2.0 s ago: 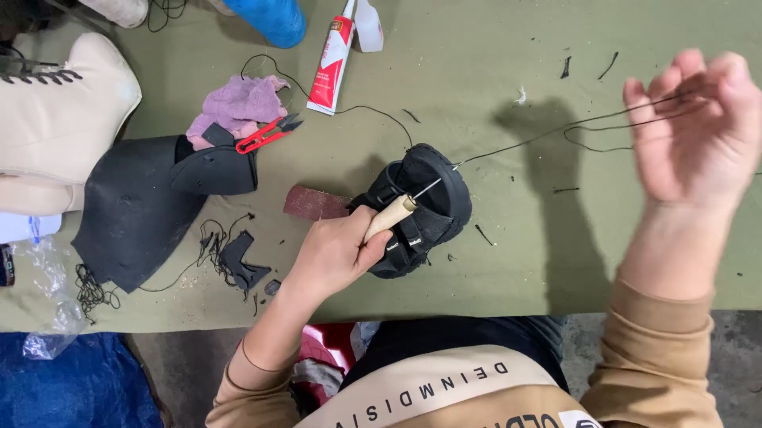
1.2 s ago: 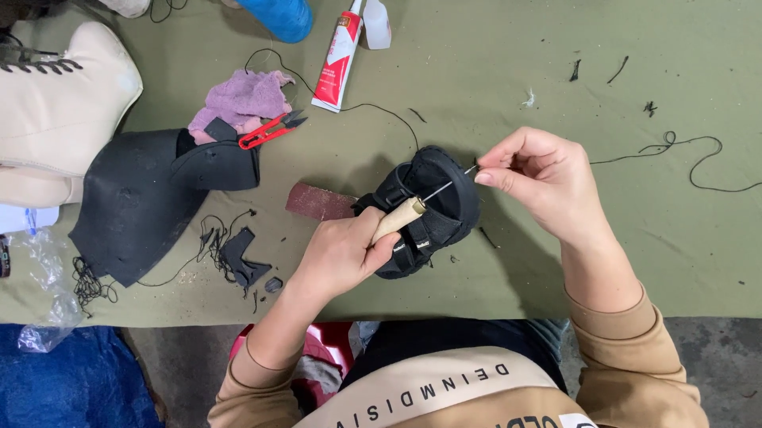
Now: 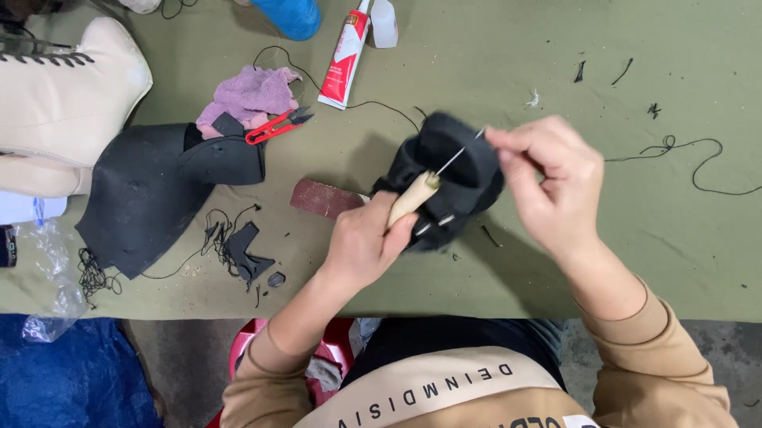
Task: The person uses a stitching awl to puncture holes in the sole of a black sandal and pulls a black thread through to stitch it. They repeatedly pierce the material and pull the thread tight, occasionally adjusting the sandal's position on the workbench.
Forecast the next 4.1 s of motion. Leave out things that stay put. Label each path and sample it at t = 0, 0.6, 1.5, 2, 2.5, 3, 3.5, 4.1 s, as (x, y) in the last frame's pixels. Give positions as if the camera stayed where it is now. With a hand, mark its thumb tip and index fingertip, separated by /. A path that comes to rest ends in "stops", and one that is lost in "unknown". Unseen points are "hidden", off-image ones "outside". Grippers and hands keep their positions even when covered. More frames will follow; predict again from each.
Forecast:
black sandal: (441, 182) (475, 132) (474, 124) (474, 118) (473, 122) (476, 120) (475, 120) (464, 125)
wooden-handled stitching awl: (421, 189) (445, 140) (451, 141) (447, 134) (453, 144) (455, 143) (449, 142) (443, 147)
long black stitching thread: (613, 159) (614, 146) (610, 135) (607, 129) (611, 132) (612, 132) (616, 134) (621, 133)
left hand: (409, 217)/(395, 215) (435, 177)/(415, 186) (424, 144)/(441, 183) (451, 159)/(429, 159) (432, 153)/(448, 188) (444, 161)/(460, 178) (454, 165)/(436, 167) (447, 168)/(429, 175)
right hand: (506, 146)/(491, 140) (496, 96)/(511, 80) (493, 80)/(508, 58) (491, 72)/(509, 50) (492, 81)/(510, 57) (497, 74)/(515, 51) (494, 77)/(512, 53) (483, 76)/(496, 54)

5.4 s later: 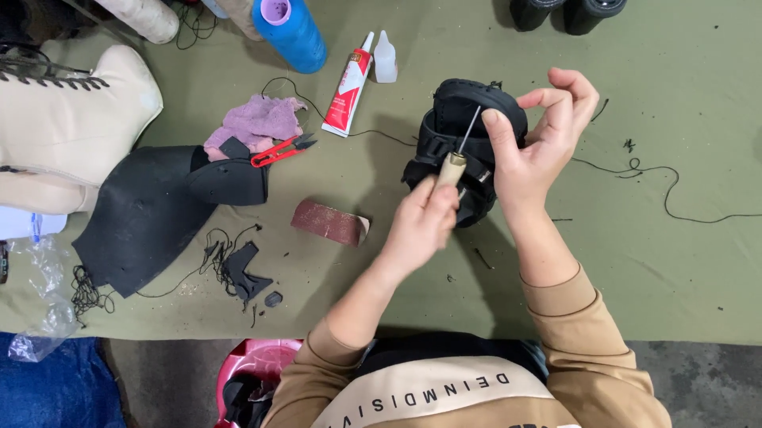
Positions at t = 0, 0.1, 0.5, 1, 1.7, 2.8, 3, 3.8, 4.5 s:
black sandal: (468, 150) (468, 153) (465, 149) (488, 142) (490, 162) (492, 165) (504, 160) (495, 219) (497, 221)
wooden-handled stitching awl: (452, 170) (451, 174) (451, 172) (453, 177) (435, 184) (325, 239) (44, 301) (487, 170) (255, 213)
long black stitching thread: (599, 166) (599, 166) (599, 166) (599, 166) (621, 157) (648, 164) (653, 166) (654, 130) (611, 152)
left hand: (450, 188)/(449, 209) (430, 182)/(443, 216) (433, 180)/(455, 207) (456, 196)/(441, 203) (437, 204)/(416, 212) (316, 243)/(331, 232) (82, 335)/(91, 286) (491, 186)/(503, 160) (258, 220)/(242, 224)
right hand: (491, 110)/(519, 105) (491, 113)/(518, 109) (489, 104)/(521, 107) (528, 97)/(554, 99) (526, 128)/(542, 105) (540, 130)/(553, 100) (570, 131)/(597, 98) (534, 228)/(573, 171) (543, 220)/(576, 168)

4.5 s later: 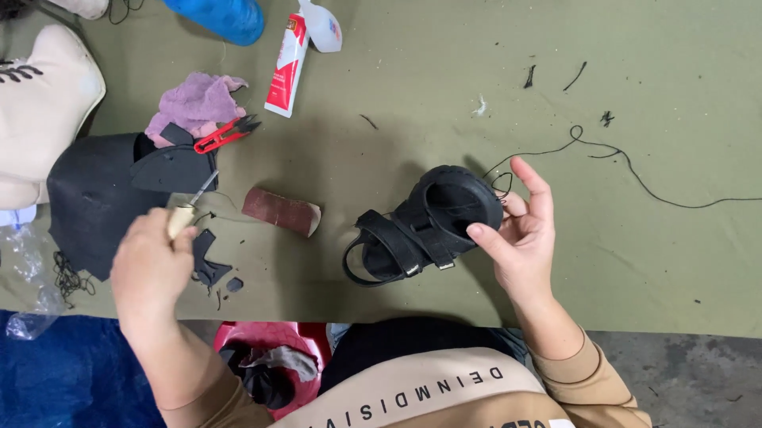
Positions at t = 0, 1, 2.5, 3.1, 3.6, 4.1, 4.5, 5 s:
black sandal: (425, 227) (423, 238) (415, 228) (416, 214) (408, 241) (405, 248) (376, 259) (381, 258)
wooden-handled stitching awl: (182, 216) (347, 245) (335, 217) (136, 244) (422, 180) (425, 192) (382, 193) (390, 192)
long black stitching thread: (550, 151) (531, 174) (516, 176) (515, 178) (517, 184) (595, 233) (613, 231) (597, 247)
left hand: (184, 224)/(170, 228) (384, 256)/(389, 256) (376, 224)/(377, 237) (174, 254)/(180, 217) (437, 202)/(456, 186) (438, 217)/(452, 211) (403, 217)/(414, 210) (412, 222)/(421, 207)
right hand: (471, 229)/(517, 165) (445, 249)/(504, 184) (479, 232)/(520, 183) (473, 220)/(485, 209) (489, 238)/(490, 225) (625, 246)/(626, 242) outside/(761, 244) unknown

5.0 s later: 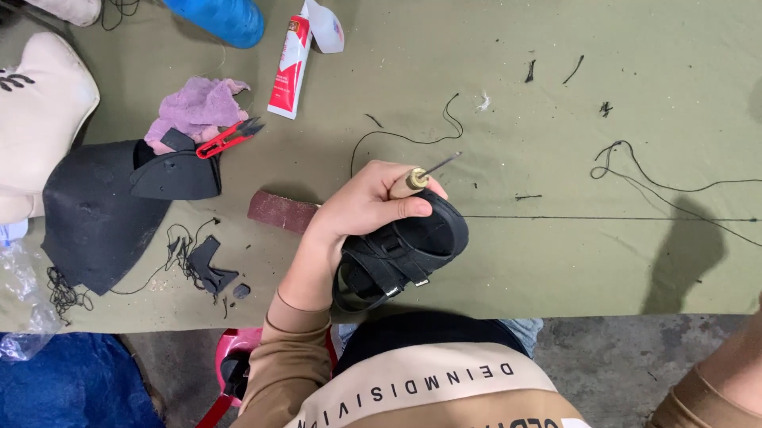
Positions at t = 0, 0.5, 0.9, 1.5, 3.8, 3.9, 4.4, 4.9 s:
black sandal: (399, 251) (397, 245) (403, 233) (413, 230) (413, 217) (413, 217) (416, 220) (409, 224)
wooden-handled stitching awl: (411, 182) (404, 176) (364, 177) (385, 237) (32, 195) (111, 200) (358, 280) (324, 264)
long black stitching thread: (601, 232) (587, 253) (540, 149) stops
left hand: (434, 211)/(441, 195) (427, 203)/(434, 188) (393, 193)/(394, 171) (410, 236)/(409, 237) (89, 192)/(37, 155) (149, 188)/(148, 156) (376, 299)/(390, 259) (341, 280)/(354, 253)

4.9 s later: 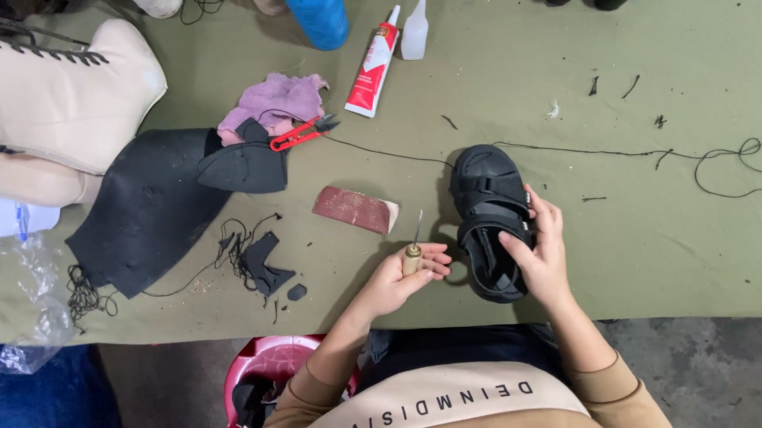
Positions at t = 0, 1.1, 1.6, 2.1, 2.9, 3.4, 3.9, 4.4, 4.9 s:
black sandal: (492, 221) (498, 225) (498, 225) (500, 225) (501, 208) (488, 218) (492, 216) stops
wooden-handled stitching awl: (412, 258) (403, 243) (397, 244) (396, 248) (436, 191) (461, 176) (484, 166) (490, 170) (497, 173)
left hand: (432, 274)/(443, 247) (423, 251)/(434, 227) (419, 252)/(430, 229) (418, 253)/(430, 231) (439, 189)/(434, 207) (467, 183)/(456, 169) (480, 180)/(479, 151) (488, 184)/(483, 155) (492, 186)/(491, 158)
right hand: (499, 238)/(526, 188) (520, 246)/(542, 192) (595, 210)/(608, 172) (527, 231)/(533, 192) (511, 228)/(533, 177) (494, 226)/(505, 188) (503, 218)/(508, 194) (504, 216)/(510, 192) (505, 210)/(507, 189)

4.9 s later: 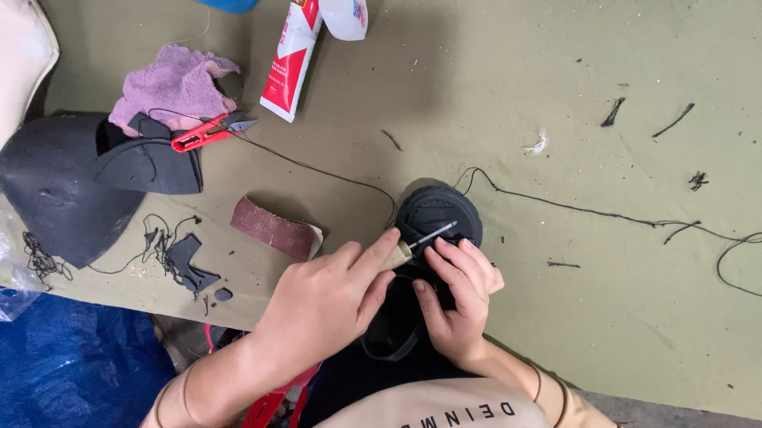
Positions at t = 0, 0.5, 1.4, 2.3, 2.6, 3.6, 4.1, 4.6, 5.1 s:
wooden-handled stitching awl: (396, 256) (407, 256) (408, 252) (406, 253) (405, 254) (401, 253) (401, 253) (405, 251) (416, 247)
left hand: (386, 273)/(394, 233) (399, 275)/(398, 233) (402, 273)/(398, 229) (400, 274)/(397, 230) (398, 273)/(396, 230) (392, 274)/(393, 230) (392, 275)/(393, 229) (400, 269)/(397, 228) (415, 262)/(388, 268)

